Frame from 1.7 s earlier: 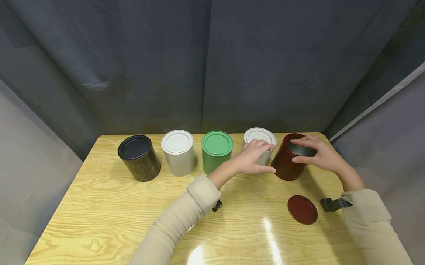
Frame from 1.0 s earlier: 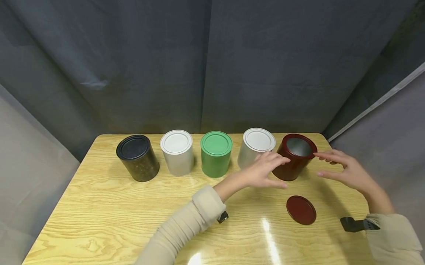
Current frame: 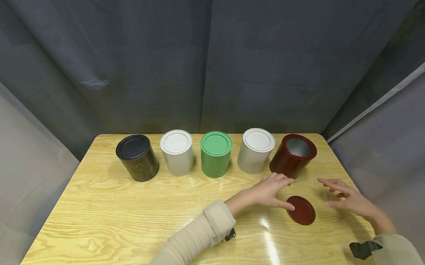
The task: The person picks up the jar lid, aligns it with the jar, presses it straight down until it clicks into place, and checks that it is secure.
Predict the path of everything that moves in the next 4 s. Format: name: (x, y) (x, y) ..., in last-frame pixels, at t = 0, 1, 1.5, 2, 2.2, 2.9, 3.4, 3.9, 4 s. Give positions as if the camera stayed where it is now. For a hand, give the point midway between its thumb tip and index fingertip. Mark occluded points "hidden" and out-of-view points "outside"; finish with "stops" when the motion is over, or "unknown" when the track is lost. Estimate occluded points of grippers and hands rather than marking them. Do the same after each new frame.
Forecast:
left hand: (299, 192) (292, 198) (293, 200) stops
right hand: (324, 188) (315, 204) (312, 208) (310, 208) stops

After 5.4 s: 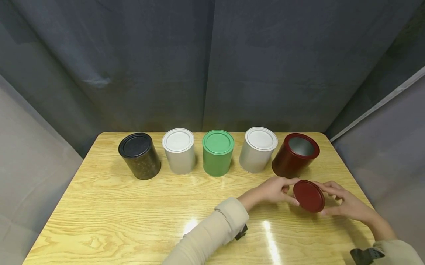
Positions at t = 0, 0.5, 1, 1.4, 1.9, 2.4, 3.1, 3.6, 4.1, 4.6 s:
dark red round jar lid: (309, 196) (311, 188) (314, 182) (314, 174) (317, 163) (316, 158) (311, 146) (306, 145) (304, 144) (301, 144)
left hand: (305, 190) (306, 183) (307, 176) (308, 168) (308, 159) (309, 155) (306, 144) (302, 142) (301, 143) (298, 144)
right hand: (319, 194) (322, 188) (324, 181) (325, 173) (328, 165) (327, 159) (323, 148) (318, 145) (315, 145) (314, 145)

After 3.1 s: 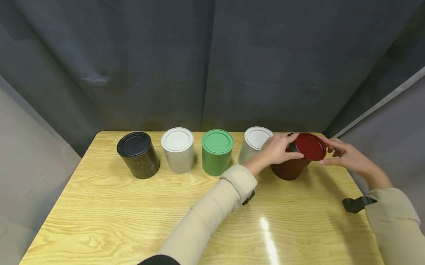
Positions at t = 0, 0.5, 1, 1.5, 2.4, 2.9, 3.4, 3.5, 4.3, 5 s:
dark red round jar lid: (310, 146) (305, 145) (303, 144) stops
left hand: (305, 144) (301, 142) (300, 143) stops
right hand: (322, 149) (316, 146) (314, 145) (313, 145) (312, 144) (312, 145) (310, 144) (310, 144) (309, 144) (313, 145)

